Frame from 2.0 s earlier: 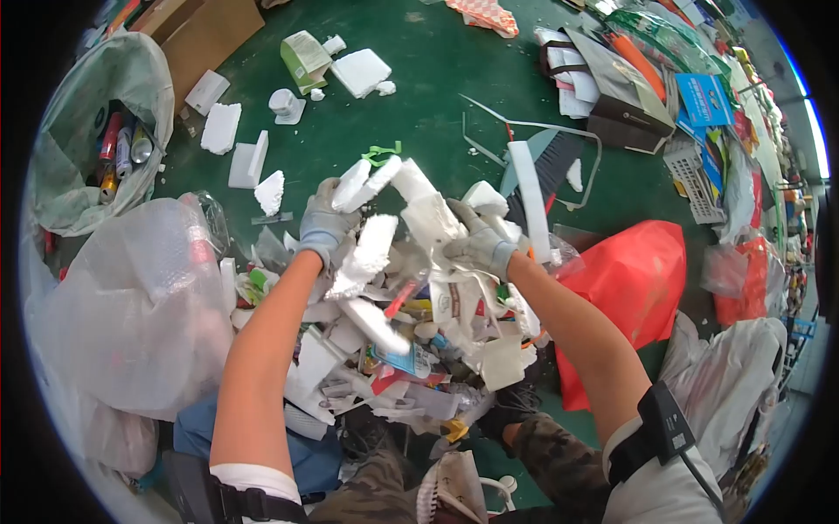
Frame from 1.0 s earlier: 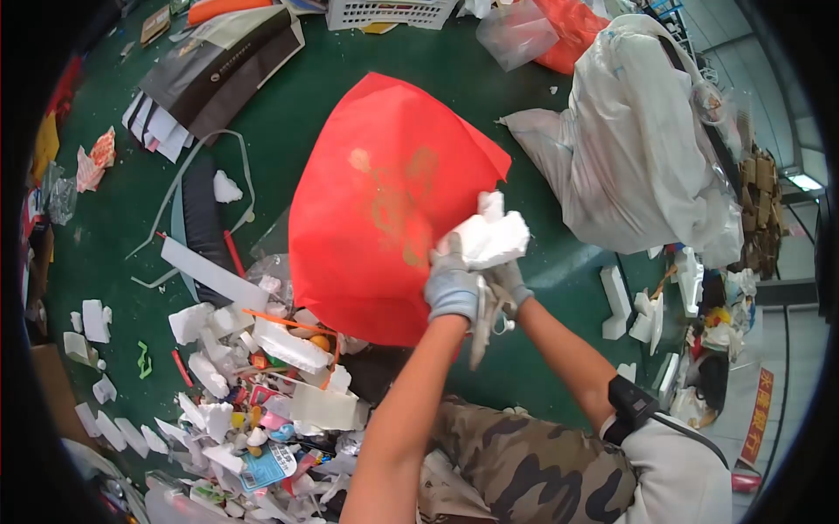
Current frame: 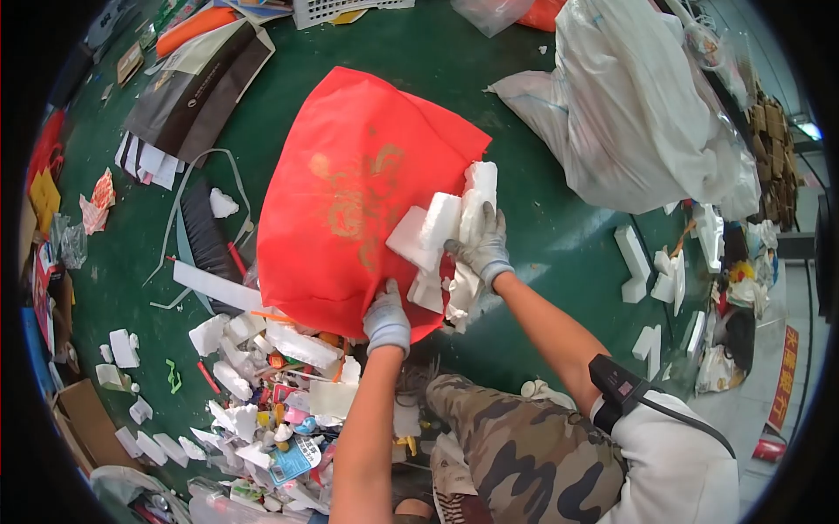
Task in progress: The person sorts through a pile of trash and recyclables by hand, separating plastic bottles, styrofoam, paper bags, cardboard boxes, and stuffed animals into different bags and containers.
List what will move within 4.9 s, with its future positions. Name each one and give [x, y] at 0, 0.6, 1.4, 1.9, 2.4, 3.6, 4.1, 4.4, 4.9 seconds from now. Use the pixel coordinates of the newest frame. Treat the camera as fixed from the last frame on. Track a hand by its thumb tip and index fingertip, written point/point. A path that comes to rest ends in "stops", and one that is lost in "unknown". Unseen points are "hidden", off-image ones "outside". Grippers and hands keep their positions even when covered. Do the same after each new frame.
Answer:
red tote bag with gold print: [361, 203] [355, 201] [364, 216] [385, 219] [374, 222] [346, 236] [346, 245] [351, 249] [351, 249]
bunch of white styrofoam and paper scraps: [455, 249] [450, 253] [498, 250] [481, 305] [481, 265] hidden hidden hidden hidden
flat white styrofoam slab: [413, 238] [399, 242] [432, 208] [432, 208] [432, 208] [490, 141] [513, 210] [523, 246] [521, 246]
left hand: [404, 313]/[387, 287] [388, 308]/[376, 299] [404, 359]/[391, 344] [450, 358]/[439, 348] [364, 367]/[354, 354] [326, 374]/[315, 365] [366, 381]/[354, 379] [361, 393]/[344, 389] [392, 394]/[378, 393]
right hand: [447, 246]/[485, 203] [448, 245]/[484, 204] [493, 246]/[515, 222] [398, 258]/[390, 225] [514, 163]/[552, 131] [509, 152]/[520, 130] [507, 167]/[509, 146] [536, 245]/[534, 239] [499, 261]/[492, 243]

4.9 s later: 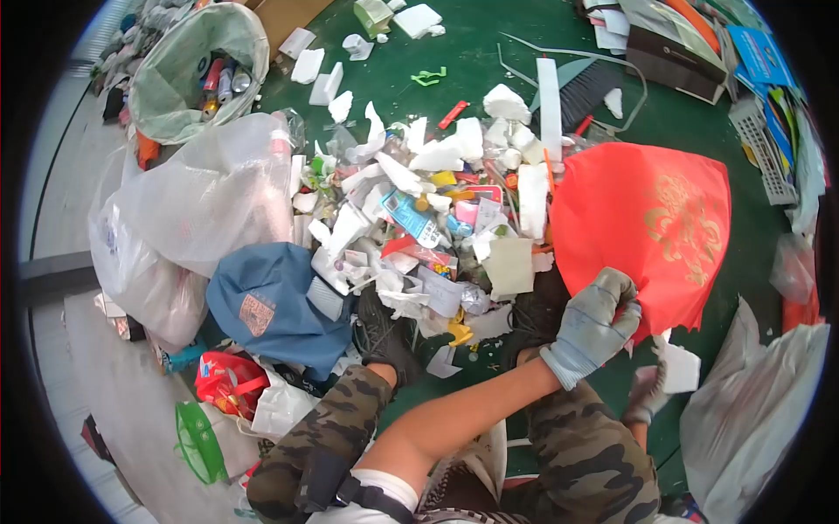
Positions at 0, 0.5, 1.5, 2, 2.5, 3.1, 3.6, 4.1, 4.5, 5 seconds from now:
red tote bag with gold print: [645, 233] [667, 156] [667, 172] stops
red QR code card: hidden hidden hidden hidden [463, 187] [463, 187] [406, 206] [386, 266] [416, 282] [730, 293]
cream paper piece: [509, 266] [509, 266] [531, 230] [459, 203] [507, 191] [501, 170] [432, 194] [422, 235] [461, 249] [740, 328]
left hand: [629, 305]/[628, 292] [654, 236]/[653, 223] [325, 235]/[313, 218] [405, 263]/[416, 232] [355, 237]/[355, 233] [348, 240]/[349, 235] [371, 233]/[373, 232] [387, 254]/[390, 241] [446, 273]/[451, 246] [404, 261]/[417, 260]
right hand: [665, 356]/[670, 345] [676, 118]/[664, 109] [534, 244]/[536, 215] [479, 219]/[466, 176] [507, 216]/[512, 168] [497, 190]/[507, 156] [437, 214]/[446, 195] [427, 285]/[422, 280] [454, 280]/[445, 269] [726, 314]/[726, 306]

